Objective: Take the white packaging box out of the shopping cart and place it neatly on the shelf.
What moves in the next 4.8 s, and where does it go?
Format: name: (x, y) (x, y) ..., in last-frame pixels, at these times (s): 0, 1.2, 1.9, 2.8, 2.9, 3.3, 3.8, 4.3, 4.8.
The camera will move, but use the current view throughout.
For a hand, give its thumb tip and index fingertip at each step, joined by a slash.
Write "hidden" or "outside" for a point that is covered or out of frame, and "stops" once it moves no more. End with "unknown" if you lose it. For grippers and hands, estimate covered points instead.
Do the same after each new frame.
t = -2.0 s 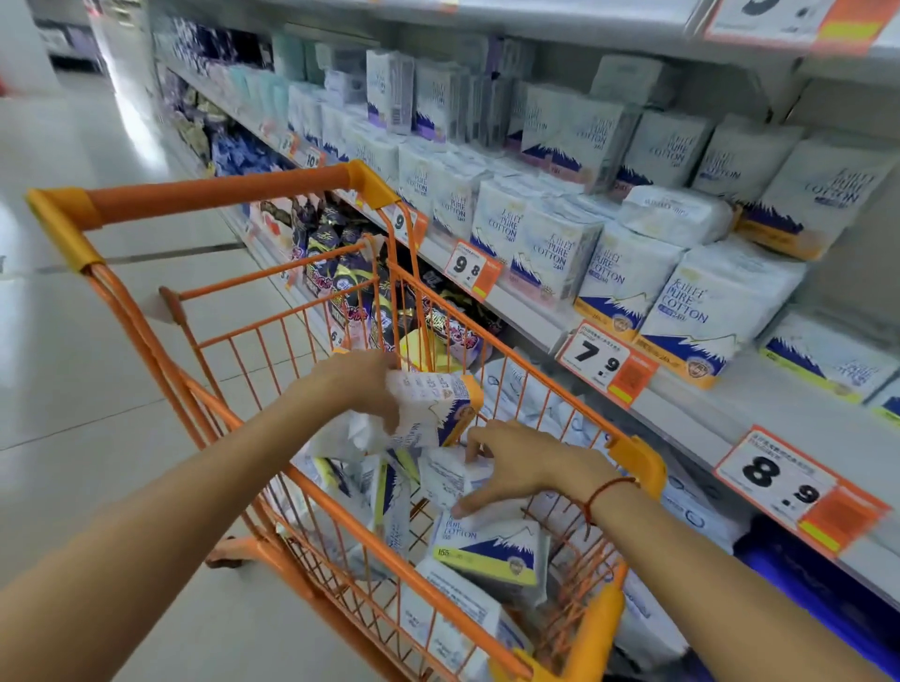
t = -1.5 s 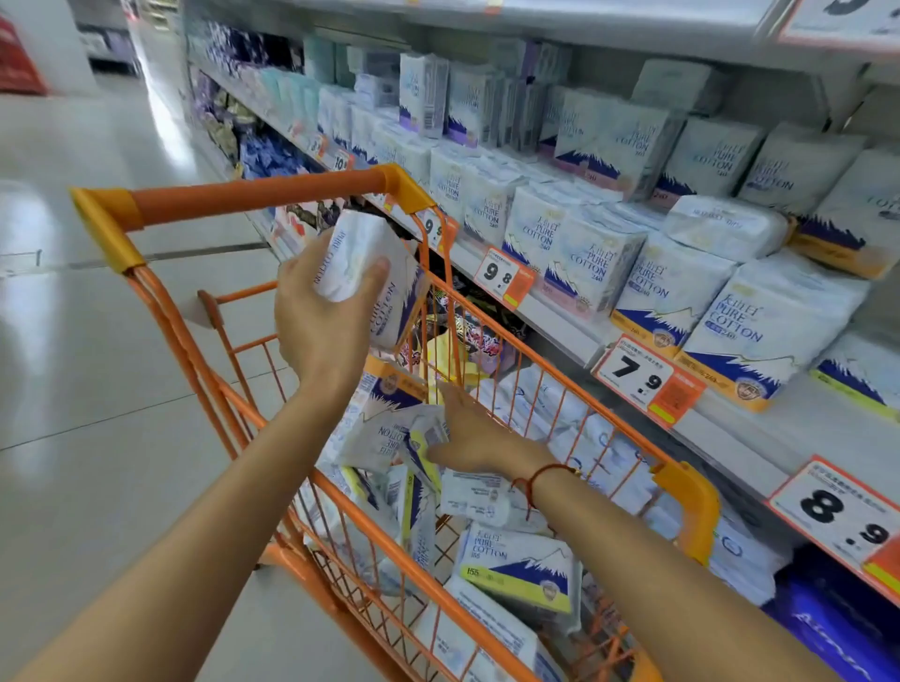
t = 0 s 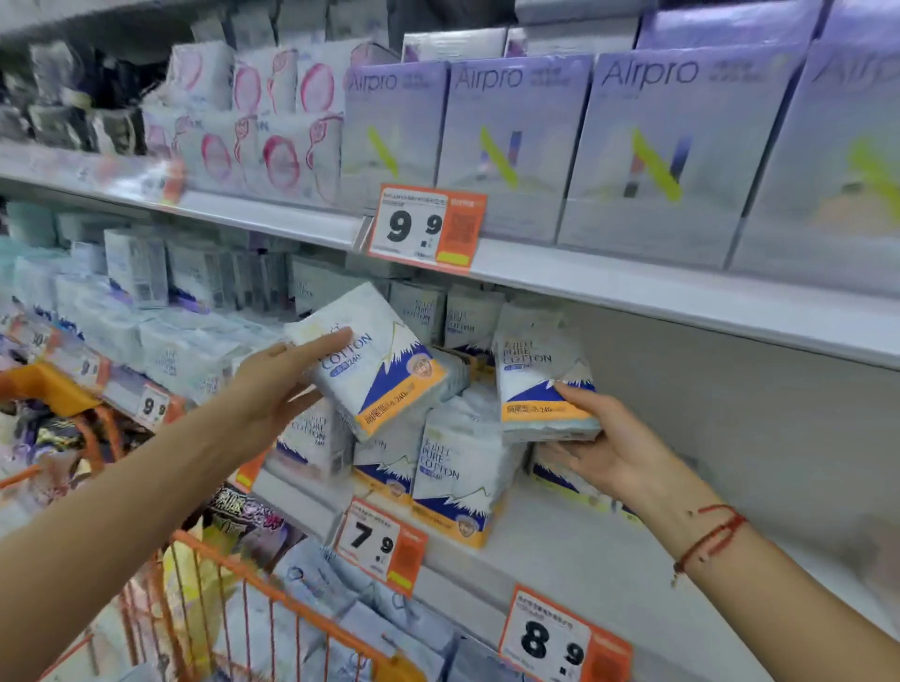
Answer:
white cotton pad pack with orange stripe: (366, 360) (337, 337) (310, 331) (391, 333) (400, 331) (438, 342) stops
white cotton pad pack with orange stripe: (543, 371) (520, 338) (520, 338) (520, 338) (520, 338) (518, 353) stops
white cotton pad pack with orange stripe: (449, 374) (419, 381) (429, 334) (454, 339) (459, 337) (477, 343) stops
left hand: (351, 340)/(345, 341) (318, 310)/(311, 307) (289, 308)/(292, 302) (385, 310)/(380, 303) (394, 308)/(390, 300) (452, 332)/(429, 322) (447, 358)/(409, 330) (254, 511)/(268, 499) outside
right hand: (546, 391)/(542, 393) (441, 395)/(409, 358) (430, 332)/(435, 319) (448, 339)/(457, 292) (453, 339)/(466, 288) (519, 375)/(570, 324) (526, 386)/(573, 341) (321, 578)/(303, 585) outside

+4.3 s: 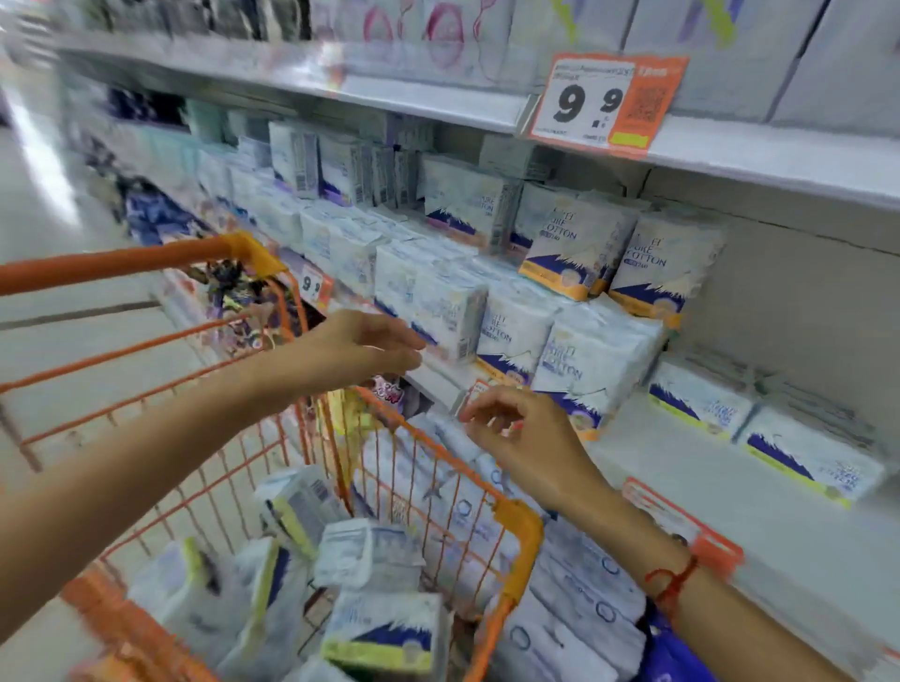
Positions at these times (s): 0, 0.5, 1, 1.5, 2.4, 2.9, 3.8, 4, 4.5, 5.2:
small white liner pack with yellow stripe: (318, 672) (318, 672) outside (318, 508) (298, 381) (390, 336) (722, 459) (720, 458) (709, 426) (706, 422)
small white liner pack with yellow stripe: (368, 554) (368, 554) (368, 554) (368, 554) (344, 566) (544, 507) (880, 544) (869, 533) (841, 482) (843, 477)
left hand: (420, 360)/(430, 353) (227, 622)/(231, 559) (328, 519)/(289, 550) (342, 407)/(335, 447) (310, 387)/(292, 356) (396, 340)/(350, 277) (709, 461)/(723, 410) (701, 446)/(719, 414) (686, 402)/(735, 382) (702, 420)/(732, 386)
right hand: (468, 423)/(455, 423) outside/(372, 679) outside/(355, 637) (362, 553)/(386, 489) (346, 570)/(337, 513) (579, 497)/(543, 449) (888, 549)/(865, 482) (899, 541)/(856, 469) (854, 502)/(824, 444) (842, 495)/(843, 451)

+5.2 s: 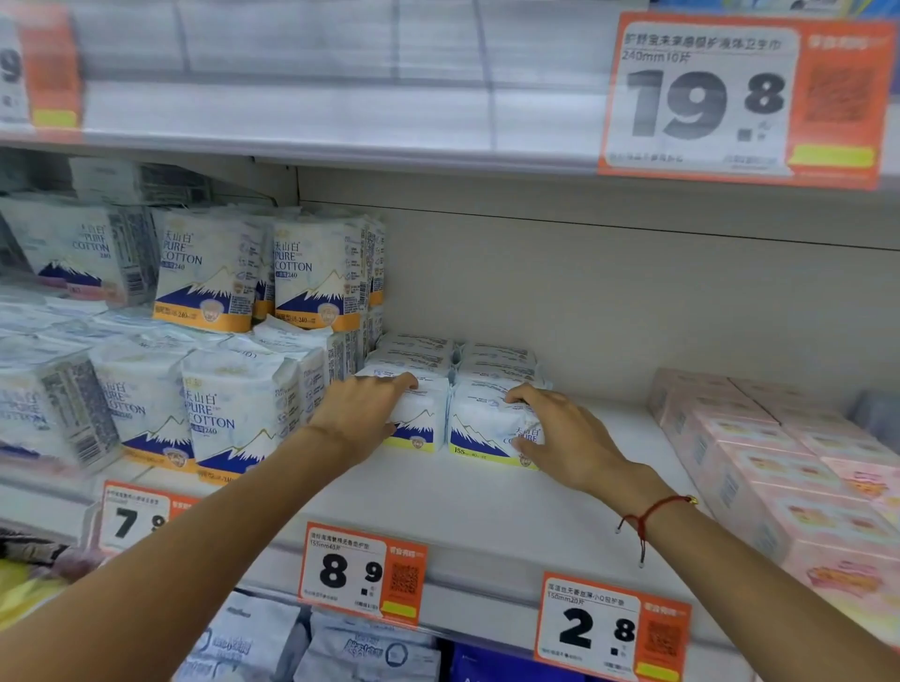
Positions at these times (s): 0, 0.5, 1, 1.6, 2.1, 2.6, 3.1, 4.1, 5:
small white liner pack with yellow stripe: (494, 423) (487, 418) (495, 405) stops
small white liner pack with yellow stripe: outside outside outside outside outside outside outside (520, 477) (489, 454)
small white liner pack with yellow stripe: outside outside outside outside outside outside outside (406, 448) (383, 447)
left hand: (400, 413)/(416, 369) (332, 410)/(380, 386) outside outside outside outside outside (388, 455)/(353, 427) (359, 439)/(380, 401)
right hand: (515, 433)/(506, 393) (487, 415)/(479, 388) outside outside unknown

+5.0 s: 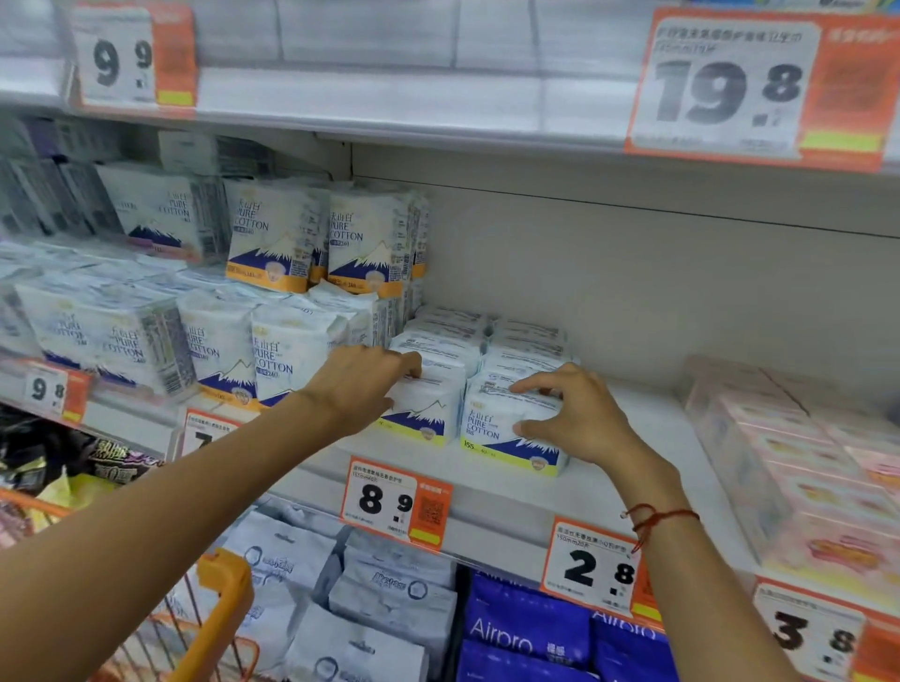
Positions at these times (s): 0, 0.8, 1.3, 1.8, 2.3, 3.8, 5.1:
small white liner pack with yellow stripe: (515, 426) (528, 393) stops
small white liner pack with yellow stripe: (418, 402) (422, 381) stops
small white liner pack with yellow stripe: outside outside outside outside outside (601, 403) (538, 463)
small white liner pack with yellow stripe: outside outside outside outside outside (500, 332) (413, 438)
left hand: (397, 394)/(418, 362) (279, 420)/(311, 396) outside outside/(13, 574) outside (494, 327)/(484, 334) (414, 441)/(454, 398)
right hand: (510, 426)/(509, 384) (384, 428)/(367, 409) outside outside outside (601, 419)/(609, 382) (551, 483)/(590, 403)

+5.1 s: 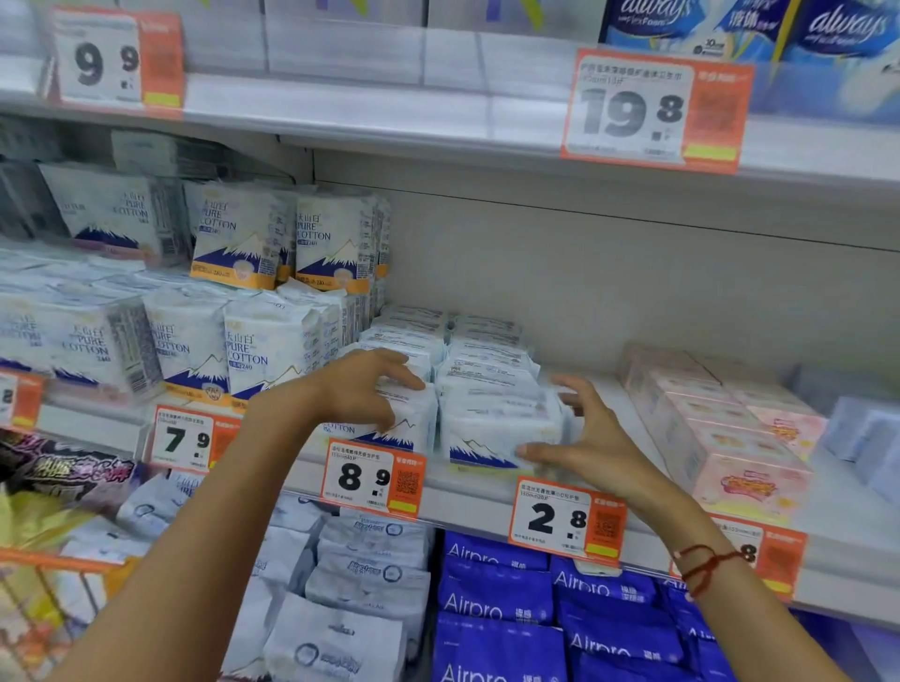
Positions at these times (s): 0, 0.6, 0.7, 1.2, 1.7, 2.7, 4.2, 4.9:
small white liner pack with yellow stripe: (502, 429) (475, 432) (472, 431) (479, 432) stops
small white liner pack with yellow stripe: (390, 415) (373, 414) (374, 414) (376, 414) (380, 411) (363, 408) stops
left hand: (389, 421)/(424, 382) (385, 383)/(374, 365) (389, 384)/(378, 365) (398, 387)/(386, 371) (397, 374)/(380, 351) outside outside/(469, 625) (481, 558)/(460, 585)
right hand: (514, 446)/(544, 377) (480, 421)/(466, 393) (479, 417)/(464, 391) (474, 423)/(460, 394) (487, 432)/(488, 385) outside outside/(653, 648) (569, 638)/(532, 606)

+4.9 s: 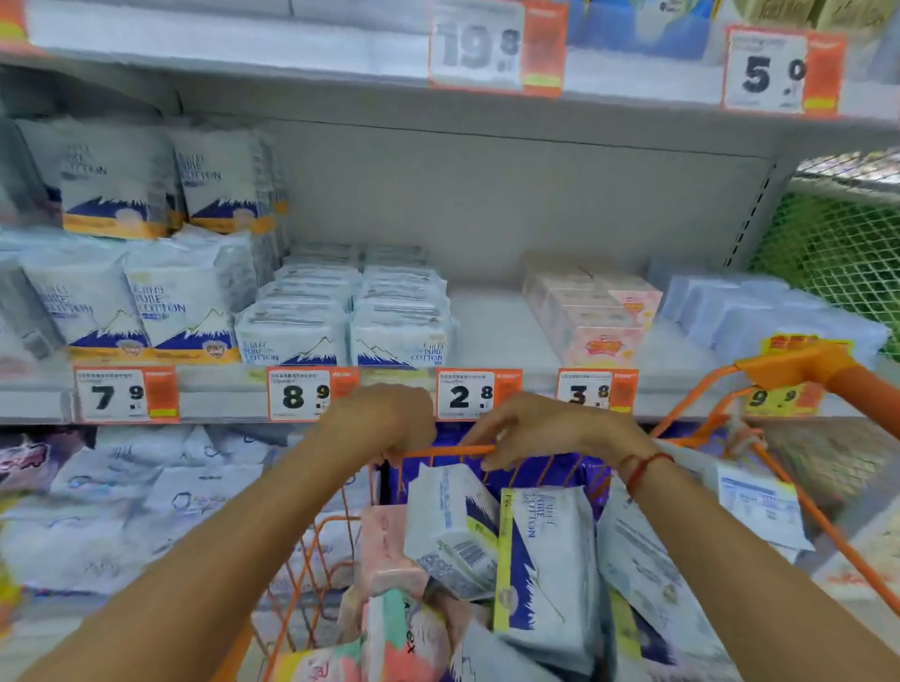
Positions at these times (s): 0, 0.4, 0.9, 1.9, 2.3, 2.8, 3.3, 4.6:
orange shopping cart: (548, 577) (548, 613) (526, 608) stops
small white liner pack with yellow stripe: (453, 529) (453, 529) (426, 536) (332, 289) (329, 229) (322, 251) (332, 236) (310, 247)
small white liner pack with yellow stripe: (547, 572) (547, 572) (523, 560) (477, 320) (423, 246) (396, 242) (391, 241) (394, 250)
left hand: (415, 432)/(401, 453) (482, 456)/(404, 493) (452, 538)/(421, 512) (314, 314)/(300, 278) (328, 247)/(301, 231) (338, 263)/(340, 231) (324, 238)/(339, 206) (434, 402)/(458, 404)
right hand: (484, 468)/(457, 455) (492, 458)/(501, 434) (503, 551)/(522, 466) (459, 313)/(479, 276) (413, 242)/(441, 203) (388, 242)/(384, 213) (395, 239)/(385, 213) (469, 372)/(462, 371)

